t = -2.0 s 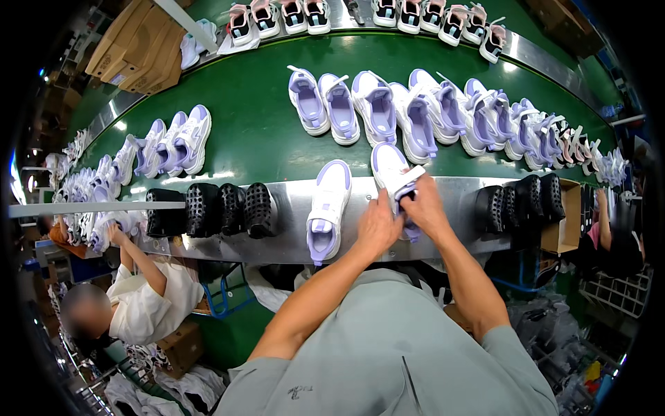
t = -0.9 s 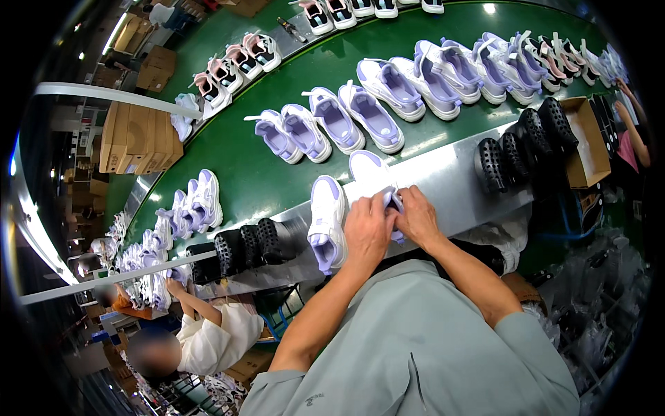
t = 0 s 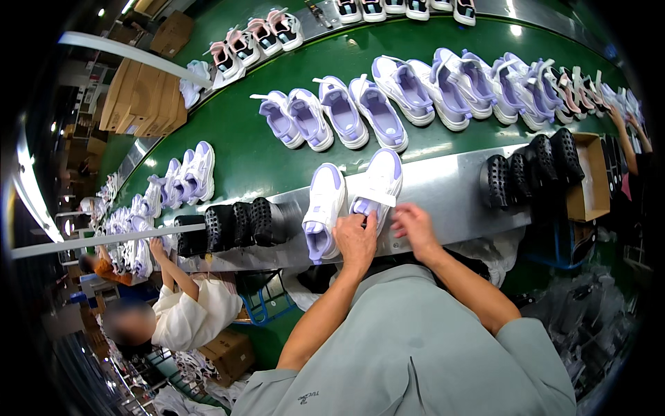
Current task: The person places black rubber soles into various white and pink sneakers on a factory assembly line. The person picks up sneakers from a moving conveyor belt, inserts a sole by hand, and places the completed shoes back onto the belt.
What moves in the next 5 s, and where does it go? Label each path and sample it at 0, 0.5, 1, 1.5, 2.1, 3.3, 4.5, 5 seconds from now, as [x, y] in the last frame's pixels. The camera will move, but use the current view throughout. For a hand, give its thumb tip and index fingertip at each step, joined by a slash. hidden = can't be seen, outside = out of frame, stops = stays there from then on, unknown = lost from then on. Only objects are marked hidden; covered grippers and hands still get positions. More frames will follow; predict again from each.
white and lavender sneaker: [324, 211] [324, 211] [324, 211] [338, 199] [263, 151] [219, 166] stops
white and lavender sneaker: [376, 194] [380, 194] [383, 195] [375, 191] [314, 137] [238, 153] stops
white and lavender sneaker: [279, 120] [279, 120] [279, 120] [279, 120] [279, 120] [295, 130] [345, 189] [345, 189]
white and lavender sneaker: [310, 120] [310, 120] [310, 120] [310, 120] hidden [325, 121] [403, 184] [405, 184]
white and lavender sneaker: [342, 112] [342, 112] [342, 112] [342, 112] [342, 112] [367, 80] [346, 89] [346, 89]
white and lavender sneaker: [379, 114] [379, 114] [379, 114] [379, 114] [379, 114] [396, 80] [379, 95] [379, 95]
white and lavender sneaker: [439, 96] [439, 96] [439, 96] [439, 96] [427, 83] [432, 74] stops
left hand: [375, 214]/[365, 221] [378, 216]/[369, 220] [375, 211]/[374, 219] [349, 255]/[357, 237] [314, 197]/[300, 191] [350, 164]/[336, 160] [391, 165]/[389, 172] [393, 168]/[393, 178]
right hand: [397, 209]/[394, 213] [397, 197]/[401, 205] [390, 211]/[393, 221] [384, 218]/[389, 203] [432, 123]/[429, 97] [392, 115]/[389, 100] [529, 190]/[542, 198] [544, 199]/[555, 208]

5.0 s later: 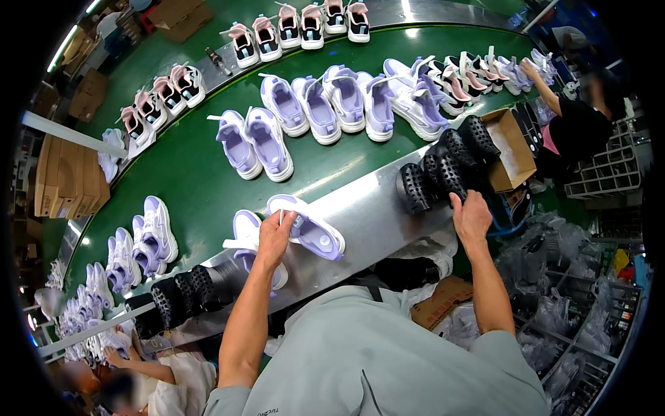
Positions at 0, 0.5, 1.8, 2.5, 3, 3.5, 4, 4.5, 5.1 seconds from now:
white and lavender sneaker: [253, 246] [253, 246] [253, 246] [255, 240] [256, 236] [277, 235] [297, 242] [288, 240] [290, 237]
white and lavender sneaker: [306, 227] [297, 227] [318, 219] [281, 239] stops
black perforated rubber insert: [449, 177] [327, 235] [344, 221] hidden hidden hidden hidden hidden hidden
black perforated rubber insert: hidden hidden [162, 304] [230, 253] [282, 277] [290, 250] [307, 251] [297, 255] [300, 252]
left hand: [293, 214]/[296, 223] [320, 216]/[313, 220] [305, 252]/[296, 243] [254, 291]/[232, 279] [269, 251]/[266, 248] [281, 240]/[279, 227] [290, 239]/[289, 234] [301, 264]/[279, 247] [303, 262]/[292, 256]
right hand: [453, 195]/[467, 198] [334, 247]/[351, 246] [341, 224]/[352, 209] [234, 274]/[246, 256] [294, 292]/[316, 278] [301, 254]/[320, 248] [316, 249]/[341, 250] [306, 258]/[327, 263] [306, 263]/[323, 245]

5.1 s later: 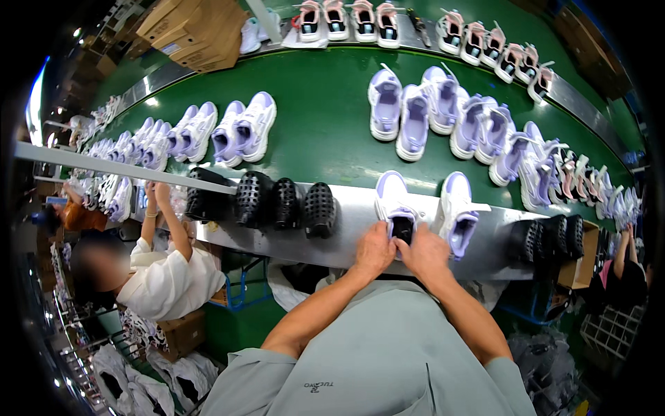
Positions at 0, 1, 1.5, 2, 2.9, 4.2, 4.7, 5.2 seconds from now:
white and lavender sneaker: [396, 210] [398, 214] [401, 212] [271, 103] [276, 126] stops
white and lavender sneaker: [456, 213] [456, 213] [442, 210] [309, 106] [307, 117] stops
white and lavender sneaker: [384, 104] [384, 104] [384, 104] [384, 104] [380, 168] [449, 216] stops
white and lavender sneaker: [412, 122] [412, 122] [412, 122] [412, 122] [418, 173] [483, 227] [478, 225] [487, 234]
black perforated rubber insert: hidden hidden [430, 209] [297, 105] [304, 119] hidden hidden hidden
black perforated rubber insert: [402, 228] [400, 232] [406, 208] [272, 109] [273, 128] hidden hidden hidden
black perforated rubber insert: hidden hidden hidden hidden hidden [565, 240] [564, 232] [482, 257]
left hand: [391, 237]/[385, 227] [406, 265]/[414, 245] [429, 246]/[424, 234] [293, 131]/[289, 126] [430, 221]/[423, 208] [468, 219]/[460, 215] [468, 212]/[458, 211] [482, 239]/[475, 236]
right hand: [397, 240]/[419, 235] [475, 241]/[487, 237] [449, 228]/[445, 222] [473, 203]/[479, 193] [459, 153]/[464, 138] [523, 258]/[533, 256] [560, 249]/[564, 257] [485, 261]/[491, 270]

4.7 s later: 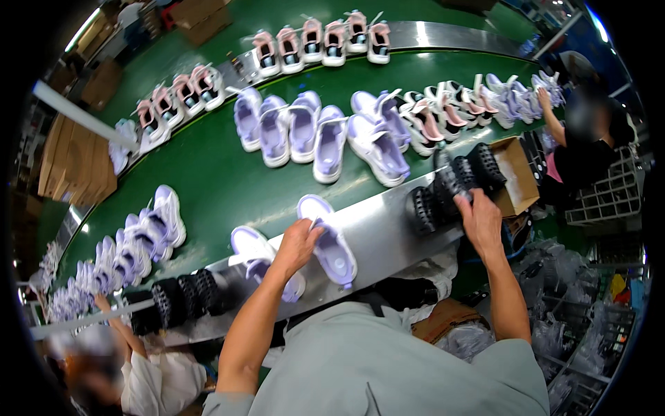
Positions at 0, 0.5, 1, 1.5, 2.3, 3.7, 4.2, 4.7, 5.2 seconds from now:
white and lavender sneaker: [265, 262] [265, 262] [265, 262] [265, 262] [265, 262] [291, 241] [307, 256] [305, 258] [311, 258]
white and lavender sneaker: [327, 239] [339, 244] [334, 222] [338, 220] [306, 242] [312, 242] stops
black perforated rubber insert: [450, 179] [360, 261] [347, 229] [353, 229] [338, 239] [343, 239] hidden hidden hidden
black perforated rubber insert: [169, 303] [169, 303] [169, 303] [169, 303] [174, 299] [311, 250] [330, 259] stops
left hand: [320, 229]/[313, 231] [347, 245]/[342, 245] [342, 228]/[330, 207] [342, 253]/[321, 236] [183, 314]/[166, 318] [303, 240]/[304, 235] [300, 243]/[298, 246] [314, 258]/[303, 244] [318, 259]/[313, 250]
right hand: [453, 201]/[467, 204] [364, 264]/[380, 266] [348, 243]/[358, 227] [356, 230]/[364, 223] [328, 263]/[336, 259] [318, 259]/[332, 257] [335, 256]/[351, 259] [342, 277]/[355, 276] [356, 281]/[358, 279]

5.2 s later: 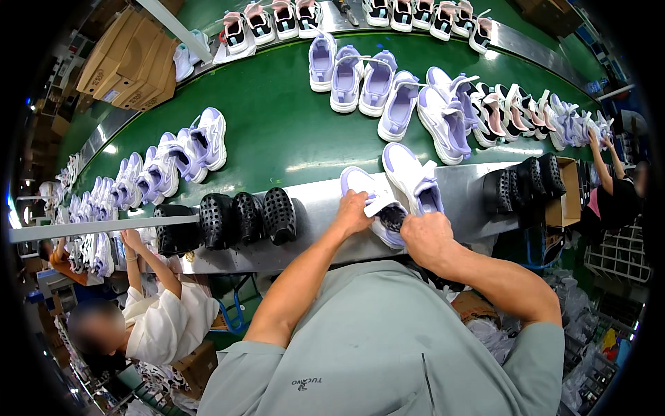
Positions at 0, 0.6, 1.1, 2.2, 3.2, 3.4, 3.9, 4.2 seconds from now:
white and lavender sneaker: [373, 207] [380, 194] [387, 195] [384, 196] [386, 234] [390, 239] [391, 238] [382, 197]
black perforated rubber insert: [392, 217] [395, 203] [395, 203] hidden hidden hidden hidden hidden
left hand: [373, 212]/[370, 202] [383, 203]/[381, 194] [388, 206]/[379, 188] [382, 229]/[385, 219] [359, 252]/[363, 218] [362, 245]/[369, 216] [363, 251]/[364, 219] [386, 238]/[372, 214]
right hand: [416, 240]/[416, 238] [392, 214]/[405, 212] [401, 211]/[408, 206] [406, 193]/[409, 202] [399, 223]/[401, 220] [393, 228]/[397, 222] [391, 223]/[395, 218] [457, 191]/[464, 180]

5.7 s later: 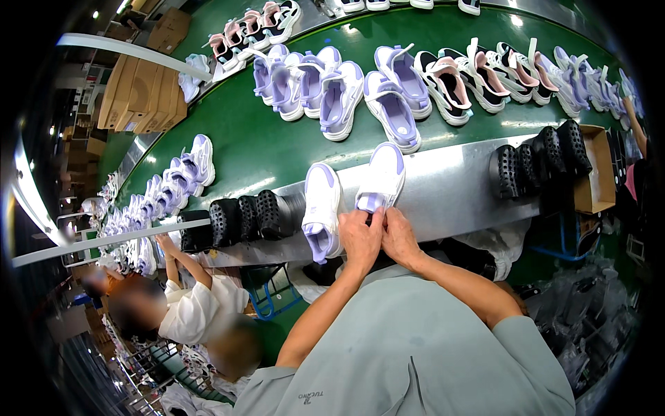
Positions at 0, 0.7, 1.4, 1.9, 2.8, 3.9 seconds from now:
white and lavender sneaker: [321, 210] [321, 210] [321, 210] [332, 199] [219, 145] [221, 153]
white and lavender sneaker: [380, 187] [382, 193] [382, 185] [364, 190] [251, 136] [244, 141]
white and lavender sneaker: [317, 80] [317, 80] [317, 80] [317, 80] [317, 80] [362, 89]
white and lavender sneaker: [341, 101] [341, 101] [341, 101] [341, 101] [341, 101] [402, 93]
black, white and pink sneaker: [444, 88] [444, 88] [444, 88] [444, 88] [481, 55] [456, 29]
black, white and pink sneaker: [480, 80] [480, 80] [480, 80] [480, 80] [500, 57] [476, 41]
left hand: [380, 212]/[369, 219] [379, 212]/[370, 219] [376, 212]/[373, 220] [363, 253]/[367, 235] [255, 179]/[247, 171] [392, 137]/[394, 127]
right hand: [379, 221]/[387, 221] [384, 178]/[388, 189] [393, 210]/[396, 216] [382, 215]/[382, 193] [480, 88]/[479, 59] [439, 98]/[444, 86]

